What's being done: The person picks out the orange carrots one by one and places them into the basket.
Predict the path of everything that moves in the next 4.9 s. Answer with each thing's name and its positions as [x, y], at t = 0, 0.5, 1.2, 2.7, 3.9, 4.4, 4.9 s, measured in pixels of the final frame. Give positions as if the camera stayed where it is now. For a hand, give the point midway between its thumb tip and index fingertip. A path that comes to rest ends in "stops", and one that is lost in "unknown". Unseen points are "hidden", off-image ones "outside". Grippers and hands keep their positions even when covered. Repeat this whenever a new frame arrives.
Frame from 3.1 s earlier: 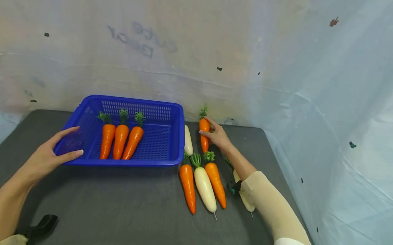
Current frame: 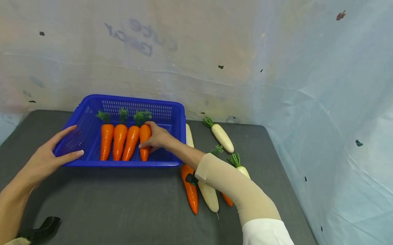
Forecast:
right hand: [138, 135] [137, 135] [144, 127] [199, 146] [216, 170] [211, 173] [212, 170]

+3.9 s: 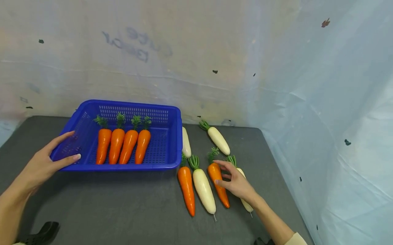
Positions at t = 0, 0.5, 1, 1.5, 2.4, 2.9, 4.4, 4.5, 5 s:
light orange carrot with green top: [218, 184] [215, 184] [215, 181] [215, 171] [195, 149] [185, 140] [154, 133] [152, 135] [154, 141]
right hand: [212, 172] [207, 175] [208, 172] [209, 161] [189, 139] [178, 129] [149, 125] [148, 127] [149, 133]

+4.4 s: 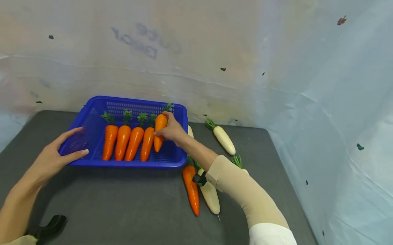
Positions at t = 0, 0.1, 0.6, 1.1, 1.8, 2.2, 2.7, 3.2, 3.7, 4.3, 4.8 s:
light orange carrot with green top: [160, 131] [158, 133] [160, 139] [160, 141] [165, 141] stops
white radish with green top: [209, 191] [209, 191] [209, 191] [209, 191] [209, 191] [209, 191] [209, 191] [209, 191] [209, 191] [217, 186] [225, 184]
right hand: [155, 123] [154, 125] [155, 131] [156, 130] [158, 123] [168, 122] [182, 130] [191, 147] [187, 163] [186, 177] [187, 177]

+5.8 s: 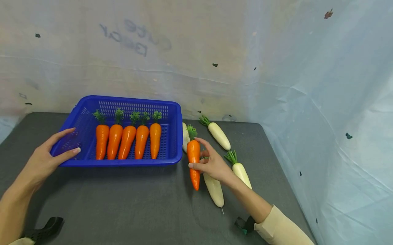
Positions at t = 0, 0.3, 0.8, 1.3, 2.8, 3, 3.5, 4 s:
orange carrot with green top: [194, 163] [194, 153] [183, 140] [171, 133] [148, 140] stops
right hand: [189, 152] [190, 142] [178, 129] [165, 123] [151, 129] [150, 127] [157, 118] [182, 119]

